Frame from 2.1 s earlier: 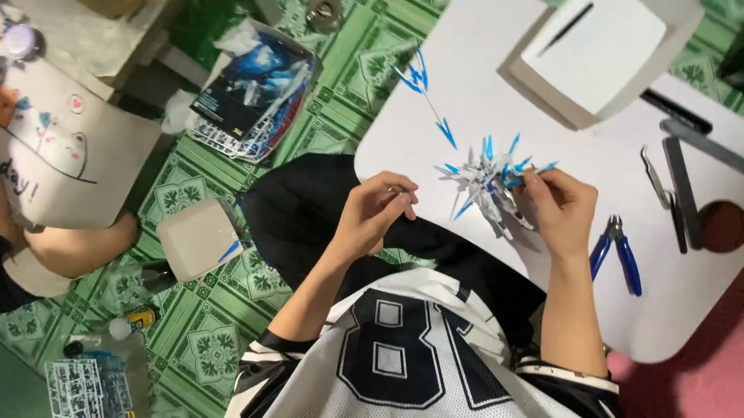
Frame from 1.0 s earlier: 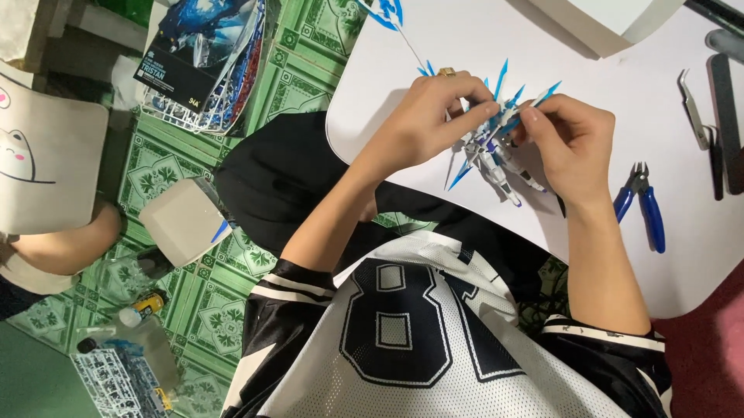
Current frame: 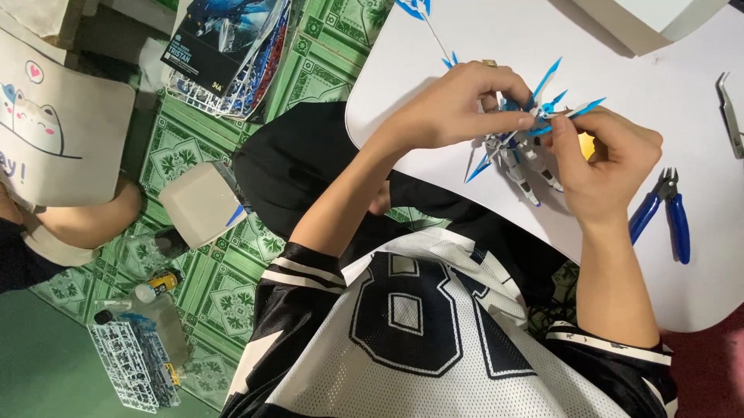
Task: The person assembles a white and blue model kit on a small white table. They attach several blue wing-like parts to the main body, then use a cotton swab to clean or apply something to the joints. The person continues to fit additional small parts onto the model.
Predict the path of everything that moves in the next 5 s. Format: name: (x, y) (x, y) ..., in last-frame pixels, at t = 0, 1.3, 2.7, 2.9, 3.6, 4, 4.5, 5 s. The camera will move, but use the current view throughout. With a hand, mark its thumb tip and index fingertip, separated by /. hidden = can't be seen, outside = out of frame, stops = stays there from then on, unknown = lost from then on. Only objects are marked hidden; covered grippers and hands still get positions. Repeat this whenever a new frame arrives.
left hand: (527, 128)/(520, 119) (513, 139)/(497, 122) (498, 130)/(506, 112) (503, 126)/(510, 113) (513, 116)/(516, 110) (522, 114)/(514, 79) (520, 117)/(523, 108) (520, 111)/(525, 107)
right hand: (553, 118)/(555, 126) (524, 127)/(535, 126) (529, 112)/(530, 118) (542, 105)/(534, 121) (545, 108)/(534, 124) (536, 121)/(535, 124) (534, 121)/(537, 120) (525, 123)/(528, 136)

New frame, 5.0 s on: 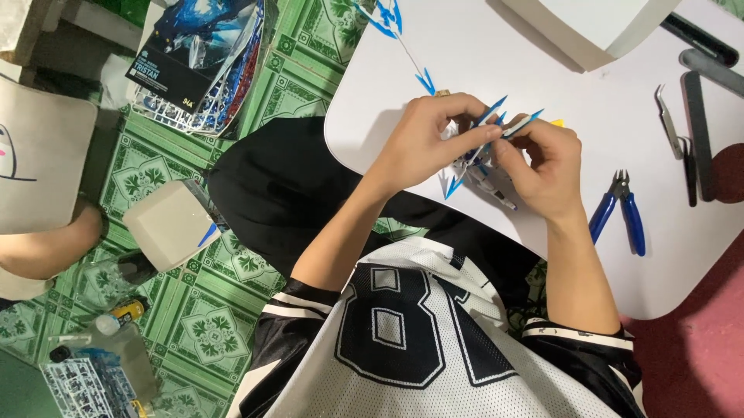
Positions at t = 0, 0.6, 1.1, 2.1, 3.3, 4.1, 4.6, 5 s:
left hand: (490, 129)/(495, 124) (490, 136)/(490, 130) (493, 128)/(488, 133) (489, 137)/(489, 136) (493, 130)/(489, 127) (487, 136)/(483, 127) (476, 140)/(474, 131) (474, 142)/(471, 135)
right hand: (495, 137)/(498, 149) (507, 134)/(517, 153) (507, 130)/(516, 149) (504, 134)/(506, 148) (489, 146)/(497, 153) (485, 145)/(497, 155) stops

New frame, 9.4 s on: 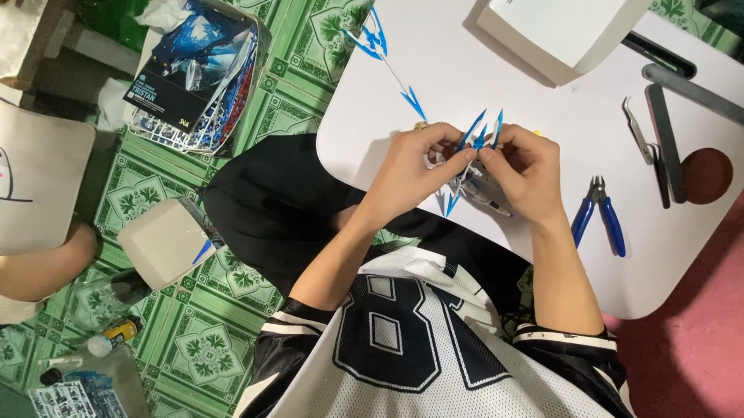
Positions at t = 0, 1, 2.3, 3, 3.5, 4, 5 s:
white and blue winged robot model: (472, 178) (470, 185) (462, 166) stops
left hand: (465, 153)/(466, 149) (477, 154)/(464, 163) (477, 143)/(463, 141) (465, 138)/(453, 142) (465, 143)/(453, 141) (464, 150)/(450, 152) (461, 153)/(451, 154)
right hand: (481, 147)/(486, 160) (489, 145)/(488, 155) (493, 135)/(490, 145) (477, 135)/(477, 148) (476, 142)/(476, 151) stops

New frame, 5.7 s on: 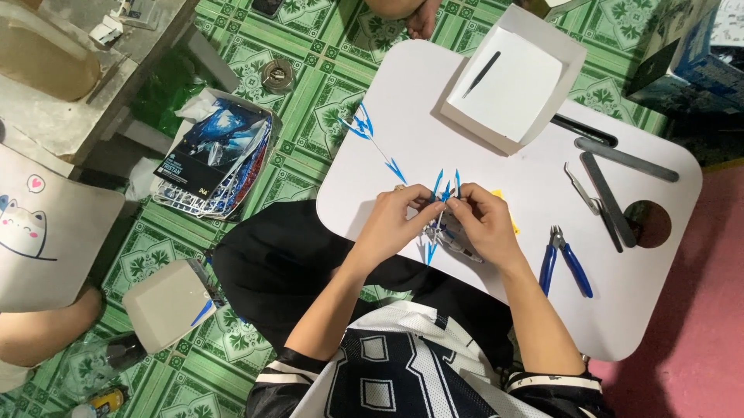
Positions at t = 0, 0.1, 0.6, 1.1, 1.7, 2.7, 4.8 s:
left hand: (439, 206)/(436, 208) (438, 204)/(435, 204) (435, 199)/(432, 199) (391, 227)/(391, 224) (376, 346)/(374, 348) (375, 318)/(376, 317) (395, 306)/(393, 314)
right hand: (452, 199)/(455, 212) (451, 199)/(454, 213) (448, 198)/(451, 182) (583, 257)/(555, 260) (532, 231)/(525, 225) (492, 311)/(504, 299) unknown

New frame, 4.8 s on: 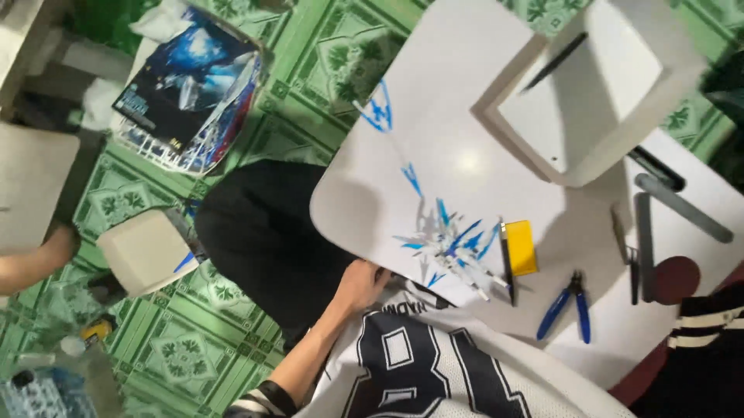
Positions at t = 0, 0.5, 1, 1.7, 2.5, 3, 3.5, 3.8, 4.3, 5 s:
white and blue winged robot model: (451, 251) (451, 251) (451, 251) (451, 251) (451, 251) (477, 221) (472, 216) (468, 211) (460, 204) (475, 181)
blue and white model trident: (395, 144) (394, 118) (405, 104) (585, 156) (559, 206) (547, 217) (527, 210) (534, 209) (534, 206) (533, 198)
left hand: (388, 270)/(384, 275) (388, 262)/(389, 262) (387, 253)/(392, 253) (370, 247)/(374, 244) (461, 207)/(456, 205) (459, 212)/(456, 194) (463, 215)/(456, 206) (466, 221)/(459, 189) (452, 231)/(453, 168) (484, 203)/(482, 187)

